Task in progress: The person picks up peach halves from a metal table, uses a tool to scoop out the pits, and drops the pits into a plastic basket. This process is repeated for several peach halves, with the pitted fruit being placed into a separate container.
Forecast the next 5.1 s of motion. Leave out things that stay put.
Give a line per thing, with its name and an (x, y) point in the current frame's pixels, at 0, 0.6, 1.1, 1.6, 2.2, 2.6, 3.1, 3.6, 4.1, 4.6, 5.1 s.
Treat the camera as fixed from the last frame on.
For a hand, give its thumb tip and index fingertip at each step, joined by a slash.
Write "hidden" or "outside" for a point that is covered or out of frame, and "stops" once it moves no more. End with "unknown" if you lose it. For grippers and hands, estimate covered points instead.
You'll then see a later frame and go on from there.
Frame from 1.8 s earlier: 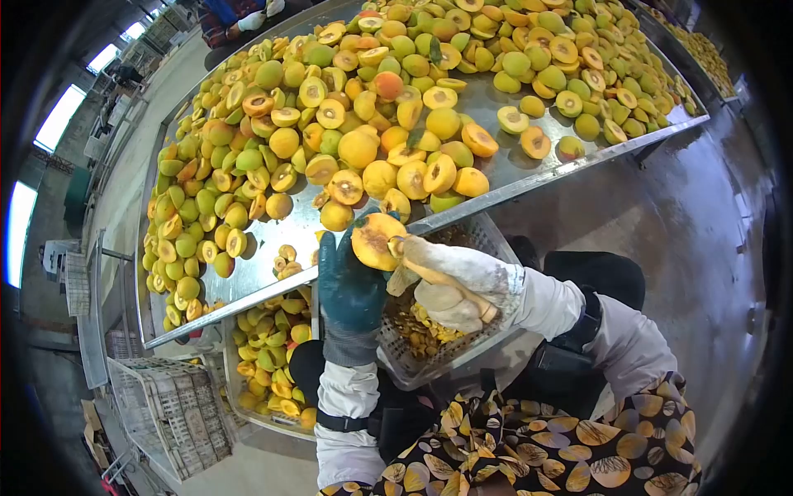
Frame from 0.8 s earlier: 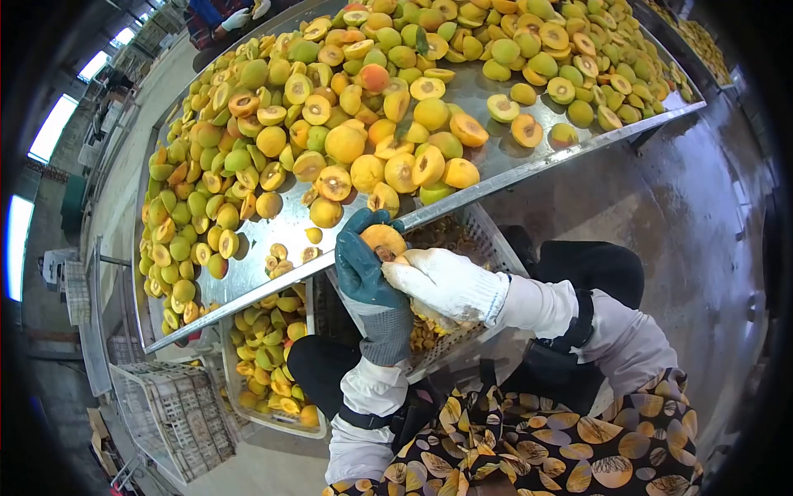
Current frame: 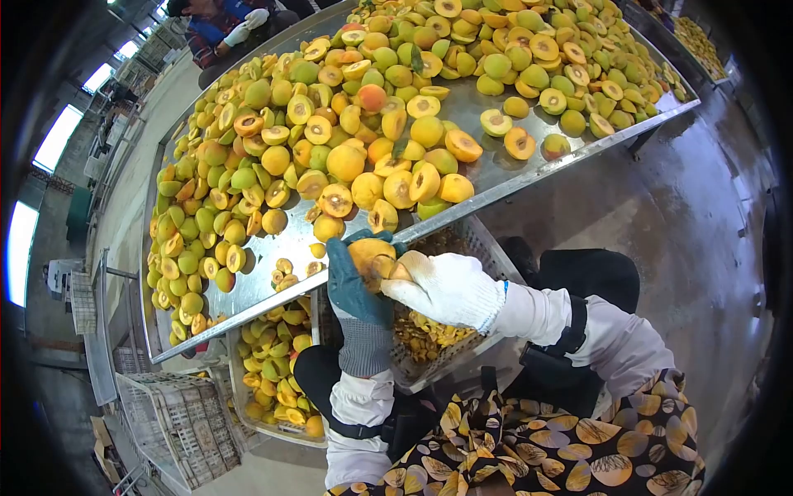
pitting tool with wooden handle: (398, 270) (397, 265) (423, 303) (429, 292) (398, 253) (398, 259) (430, 303) (406, 280) (421, 298) (398, 252) (412, 266)
yellow peach half: (372, 259) (380, 252) (338, 279) hidden hidden hidden hidden hidden hidden hidden hidden
yellow peach half: (328, 228) (328, 228) (328, 228) (323, 225) (368, 251) (375, 252) (380, 261) (395, 267) hidden hidden hidden
orange-yellow peach half: (336, 201) (336, 201) (336, 201) (336, 201) (336, 201) (336, 201) (336, 201) (336, 201) (336, 201) (338, 226) (376, 261)
left hand: (355, 249)/(363, 235) (359, 252)/(371, 233) (293, 266)/(326, 246) (342, 225)/(320, 212) (341, 241)/(371, 218) (352, 249)/(370, 228) (346, 260)/(379, 238) (376, 237)/(409, 252) (296, 238)/(281, 245) (343, 219)/(340, 202) (385, 250)/(371, 235)
right hand: (387, 291)/(411, 275) (394, 272)/(409, 309) (403, 309)/(439, 327) (424, 310)/(446, 295) (387, 277)/(404, 262) (389, 296)/(401, 268) (395, 273)/(409, 316) (400, 307)/(416, 288) (414, 314)/(438, 301) (395, 258)/(407, 303) (403, 288)/(421, 275)

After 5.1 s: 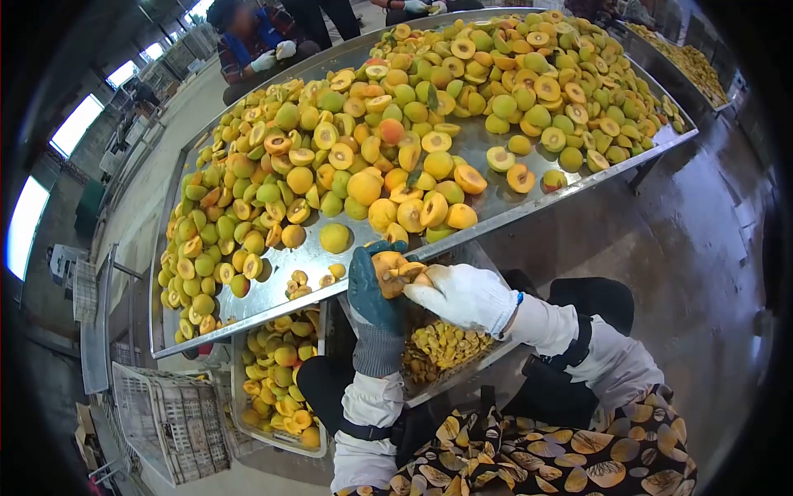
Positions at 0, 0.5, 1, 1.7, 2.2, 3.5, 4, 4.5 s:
pitting tool with wooden handle: (420, 278) (415, 278) (411, 278) (434, 302) (449, 316) (412, 274) stops
orange-yellow peach half: (389, 272) (391, 269) (384, 270) (405, 270) (427, 286) hidden hidden hidden
green-yellow peach half: (335, 237) (335, 237) (335, 237) (335, 237) (335, 237) (377, 269) (385, 275) (382, 273)
left hand: (397, 263)/(385, 251) (358, 267)/(389, 250) (357, 275)/(382, 252) (385, 268)/(402, 253) (404, 274)/(426, 264) (353, 257)/(379, 240) (378, 262)/(383, 252) (347, 270)/(374, 250)
right hand: (411, 295)/(427, 288) (405, 294)/(411, 299) (404, 302)/(397, 290) (421, 275)/(432, 319) (429, 291)/(448, 326) (404, 274)/(415, 304) (399, 293)/(416, 293) (399, 291)/(409, 294)

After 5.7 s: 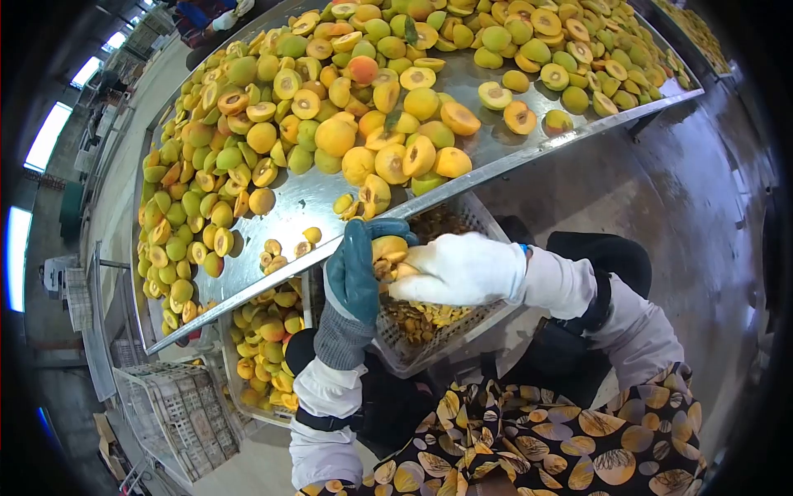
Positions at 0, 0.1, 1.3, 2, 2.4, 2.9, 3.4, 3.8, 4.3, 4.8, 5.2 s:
pitting tool with wooden handle: (404, 270) (397, 284) (420, 278) (415, 238) (390, 234) (387, 238) (391, 248) (431, 279) (404, 261) (397, 247) (391, 240)
green-yellow peach half: (388, 255) (375, 273) (322, 278) hidden hidden hidden hidden hidden hidden hidden hidden
large yellow peach half: (336, 136) (336, 136) (336, 136) (326, 154) (356, 225) (359, 229) (374, 233) (388, 236) (302, 300) hidden hidden
green-skinned peach half: hidden hidden hidden hidden (304, 221) (304, 221) (304, 221) (304, 221) (304, 221) (296, 210) (354, 236)
left hand: (354, 237)/(397, 234) (346, 239)/(385, 244) (294, 253)/(321, 252) (334, 162)/(324, 130) (317, 216)/(343, 193) (345, 225)/(341, 205) (336, 233)/(357, 206) (356, 225)/(384, 206) (284, 278)/(291, 272) (315, 206)/(301, 185) (319, 220)/(351, 200)
right hand: (400, 292)/(419, 285) (403, 300)/(415, 273) (419, 297)/(440, 274) (411, 262)/(413, 242) (381, 252)/(404, 235) (379, 254)/(396, 249) (382, 255)/(406, 284) (400, 240)/(416, 295) (404, 281)/(426, 255) (392, 249)/(399, 278) (381, 254)/(401, 241)

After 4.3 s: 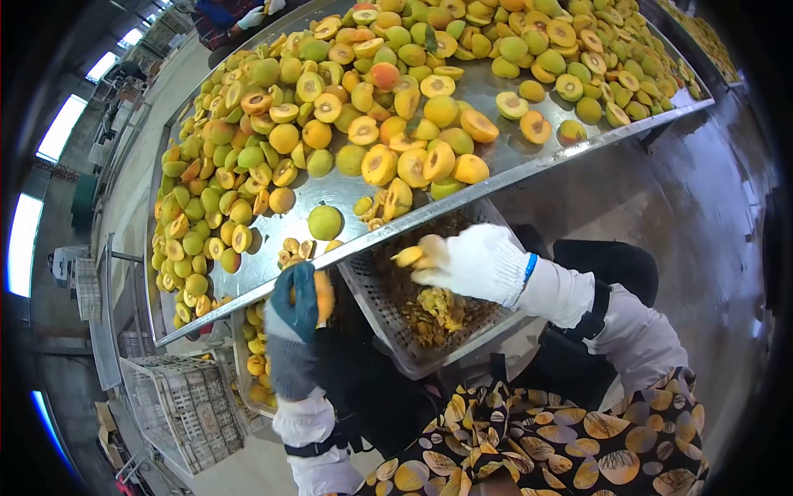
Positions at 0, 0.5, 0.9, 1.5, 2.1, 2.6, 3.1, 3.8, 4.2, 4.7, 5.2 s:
pitting tool with wooden handle: (423, 262) (417, 248) (412, 240) (445, 279) (450, 284) (419, 261) (432, 255) (411, 238) (397, 250) (399, 258) (414, 237)
green-skinned peach half: (325, 222) (319, 209) (377, 235) (394, 238) (414, 235) (393, 257) hidden hidden hidden hidden hidden
yellow peach half: (379, 165) (379, 165) (379, 165) (379, 165) (379, 165) (379, 165) (377, 156) (361, 235) (363, 246) (364, 244) (368, 253)
left hand: (304, 275)/(310, 270) (337, 207)/(323, 185) (342, 219)/(373, 201) (370, 237)/(379, 212) (386, 229)/(402, 209) (372, 225)/(398, 227) (393, 157)/(359, 161) (356, 225)/(349, 201) (360, 241)/(353, 219) (348, 249)/(352, 227) (369, 246)/(343, 222)
right hand: (422, 281)/(444, 257) (414, 249)/(418, 278) (402, 254)/(421, 242) (411, 246)/(424, 293) (420, 252)/(428, 293) (416, 282)/(439, 255) (421, 265)/(431, 282) (398, 250)/(411, 255) (385, 266)/(409, 254) (385, 275)/(393, 279) (403, 255)/(412, 277)

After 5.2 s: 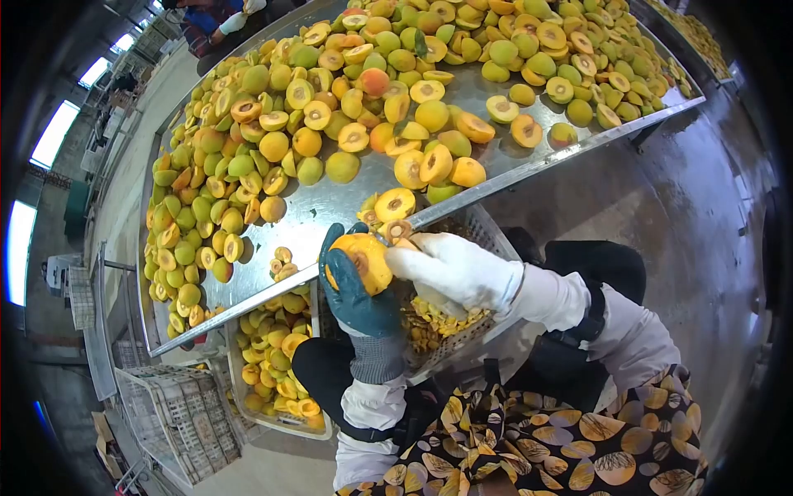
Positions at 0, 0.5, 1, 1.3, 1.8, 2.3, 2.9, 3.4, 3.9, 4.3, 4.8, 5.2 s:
pitting tool with wooden handle: (406, 246) (399, 280) (392, 279) (393, 276) (408, 265) (417, 259) (418, 272) (450, 298) (415, 275) (411, 277) (438, 309) (399, 341)
yellow peach half: (361, 263) (364, 277) (366, 274) (371, 270) (388, 252) (395, 247) (399, 257) (398, 259) (398, 262) (399, 259) (412, 262) (371, 285)
left hand: (360, 256)/(335, 232) (348, 270)/(343, 245) (353, 274)/(340, 251) (345, 278)/(348, 250) (373, 254)/(367, 232) (372, 243)/(377, 223) (395, 252)/(385, 230) (373, 242)/(390, 225) (367, 253)/(392, 235) (368, 252)/(391, 229) (381, 238)/(406, 243) (324, 299)/(357, 257)
right hand: (395, 264)/(405, 285) (404, 306)/(406, 293) (382, 297)/(405, 289) (384, 290)/(400, 295) (403, 271)/(413, 298) (410, 271)/(423, 302) (409, 277)/(433, 311) (417, 265)/(426, 308) (397, 286)/(415, 306) (403, 285)/(426, 310) (406, 296)/(432, 324) (388, 302)/(395, 354)

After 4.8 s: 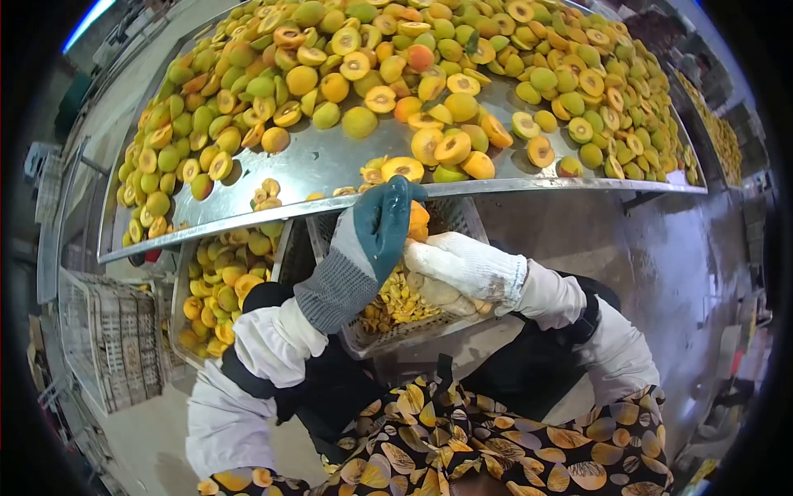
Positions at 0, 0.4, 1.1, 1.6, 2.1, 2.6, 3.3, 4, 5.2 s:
pitting tool with wooden handle: (434, 273) (396, 289) (448, 258) (454, 236) (412, 216) (397, 212) (420, 254) (439, 263) (432, 193)
yellow peach half: (415, 223) (375, 229) hidden hidden hidden hidden hidden hidden hidden
yellow peach half: (401, 170) (401, 170) (401, 170) (406, 163) (385, 189) (376, 196) (387, 202) (408, 212) hidden
yellow peach half: (380, 99) (380, 99) (380, 99) (380, 99) (380, 99) (380, 99) (380, 99) (380, 99) (370, 161)
left hand: (402, 185)/(417, 202) (340, 216)/(377, 192) (223, 231)/(216, 230) (423, 173)/(397, 156) (371, 163)/(386, 151) (351, 181)/(372, 166) (344, 176)/(387, 172) (390, 172)/(414, 195) (381, 164)/(383, 133)
right hand: (409, 249)/(420, 287) (397, 245)/(389, 301) (434, 267)/(447, 259) (441, 243)/(460, 239) (402, 235)/(419, 225) (388, 228)/(409, 222) (399, 221)/(399, 264) (409, 236)/(418, 271) (424, 200)/(422, 220)

